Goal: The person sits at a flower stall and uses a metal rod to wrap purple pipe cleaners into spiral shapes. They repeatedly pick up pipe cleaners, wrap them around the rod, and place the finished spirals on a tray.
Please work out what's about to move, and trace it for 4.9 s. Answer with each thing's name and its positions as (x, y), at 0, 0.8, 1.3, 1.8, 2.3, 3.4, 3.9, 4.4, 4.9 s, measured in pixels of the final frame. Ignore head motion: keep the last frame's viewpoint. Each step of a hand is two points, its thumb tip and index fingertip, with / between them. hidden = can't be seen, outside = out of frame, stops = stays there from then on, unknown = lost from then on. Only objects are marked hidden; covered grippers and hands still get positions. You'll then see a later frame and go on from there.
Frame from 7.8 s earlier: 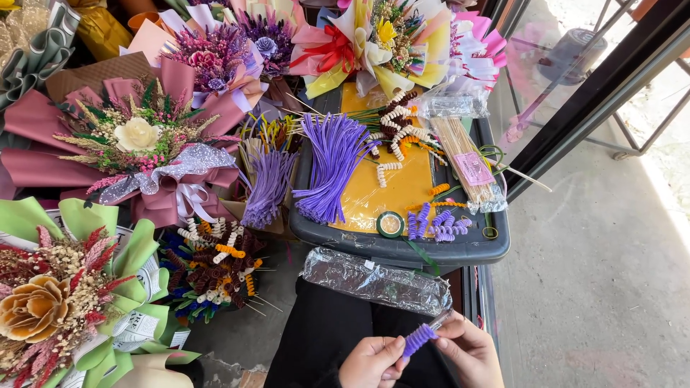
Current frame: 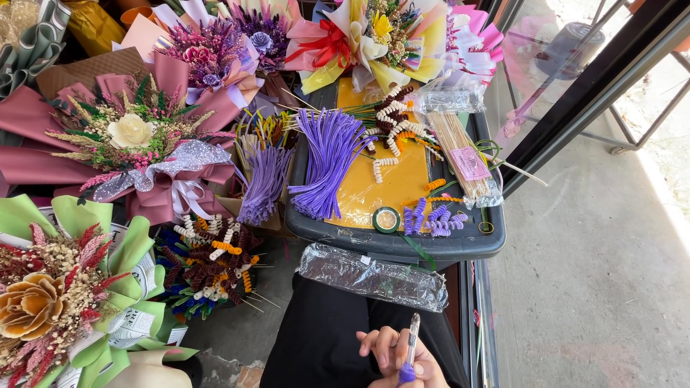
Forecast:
metal rod: (409, 361) (405, 353) (398, 338) (398, 345) (401, 348) (398, 331) (396, 338) (397, 348) (409, 367)
purple pipe cleaner: (406, 373) (403, 361) (399, 336) (402, 343) (405, 346) (400, 331) (398, 338) (403, 348) (408, 368)
right hand: (408, 364)/(403, 365) (405, 358)/(398, 355) (434, 327)/(423, 289) (412, 346)/(408, 331) (415, 345)/(411, 340) (417, 328)/(414, 324) (412, 339)/(409, 331) (416, 353)/(416, 336) (418, 369)/(422, 345)

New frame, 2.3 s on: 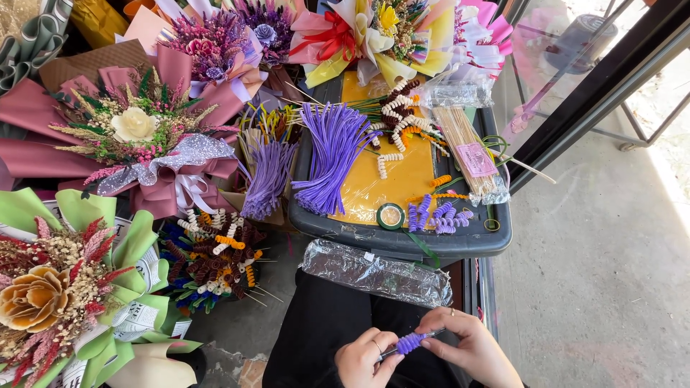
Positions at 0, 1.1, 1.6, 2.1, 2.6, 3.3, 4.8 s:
metal rod: (405, 345) (403, 327) (400, 335) (402, 345) (414, 364) (415, 365) (409, 347)
purple pipe cleaner: (410, 343) (405, 327) (402, 334) (407, 345) (412, 365) (415, 365) (410, 345)
left hand: (403, 354)/(398, 343) (396, 335)/(385, 324) (389, 323)/(385, 330) (394, 350)/(397, 342) (405, 372)/(410, 369) (416, 369)/(418, 362) (408, 354)/(412, 355)
right hand: (420, 343)/(415, 337) (422, 325)/(418, 321) (416, 335)/(414, 327) (421, 350)/(421, 333) (422, 366)/(427, 342) (419, 368)/(406, 364) (413, 345)/(398, 352)

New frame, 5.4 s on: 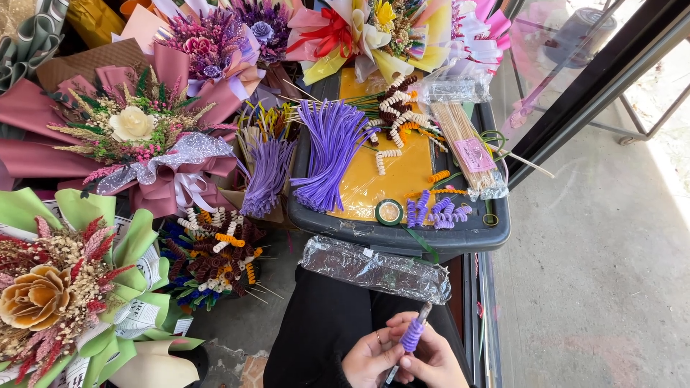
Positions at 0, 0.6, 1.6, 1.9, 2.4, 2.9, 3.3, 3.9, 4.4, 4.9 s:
metal rod: (409, 343) (394, 359) (350, 308) (344, 309) (354, 309) (347, 308) stops
purple pipe cleaner: (412, 334) (423, 326) (446, 238) (433, 222) (428, 222) stops
left hand: (405, 347)/(415, 338) (398, 341)/(407, 349) (345, 319)/(354, 323) (347, 311)/(350, 313) (354, 308)/(361, 318) stops
right hand: (402, 358)/(392, 333) (409, 339)/(403, 332) (439, 250)/(437, 245) (428, 229)/(440, 216) (385, 205)/(388, 207) (332, 199)/(319, 190) (325, 202)/(318, 193) (335, 200)/(324, 192) (329, 197)/(325, 187) (334, 176)/(334, 172)

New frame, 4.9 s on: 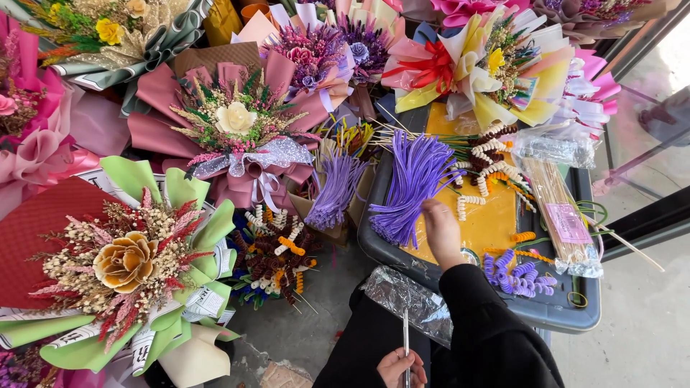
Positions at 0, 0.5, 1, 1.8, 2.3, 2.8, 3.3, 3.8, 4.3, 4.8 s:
metal rod: (406, 349) (409, 356) (417, 349) (493, 382) (501, 387) outside outside (488, 374) outside (466, 386)
purple pipe cleaner: (433, 185) (492, 191) (564, 262) outside outside outside outside outside outside (565, 369)
left hand: (415, 354)/(420, 363) (419, 363)/(416, 372) (419, 357)/(425, 362) outside outside outside outside (476, 377)/outside outside outside
right hand: (422, 210)/(422, 207) (530, 182)/(530, 182) (604, 220)/(603, 216) outside outside outside outside outside outside outside

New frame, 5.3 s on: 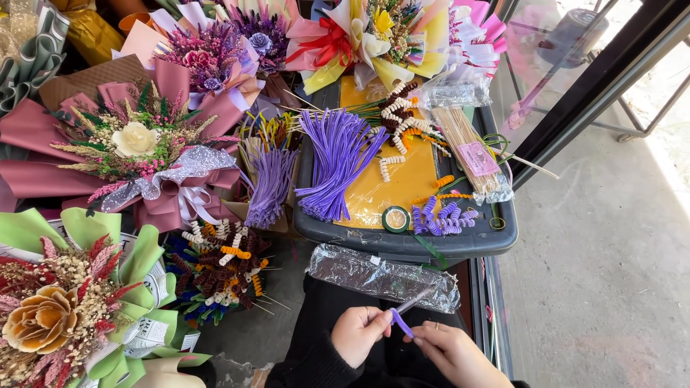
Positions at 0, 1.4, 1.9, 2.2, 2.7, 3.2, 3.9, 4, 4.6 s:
metal rod: (399, 310) (418, 363) (400, 318) (421, 347) (391, 312) (397, 323) (397, 313) (397, 311) (418, 353)
purple pipe cleaner: (403, 324) (417, 346) (402, 325) (420, 350) (399, 310) (405, 324) (409, 310) (408, 308) (425, 350)
left hand: (392, 311)/(387, 337) (413, 359)/(397, 380) (391, 322)/(383, 344) (413, 346)/(400, 371) (391, 310)/(380, 334) (394, 320)/(384, 345) (393, 312)/(384, 333) (392, 310)/(383, 331) (412, 349)/(396, 368)
right hand: (417, 342)/(405, 339) (417, 331)/(424, 334) (415, 346)/(420, 349) (416, 349)/(429, 360) (422, 316)/(420, 310) (416, 341)/(407, 342) (436, 330)/(433, 325) (434, 331)/(427, 326) (437, 315)/(433, 317)

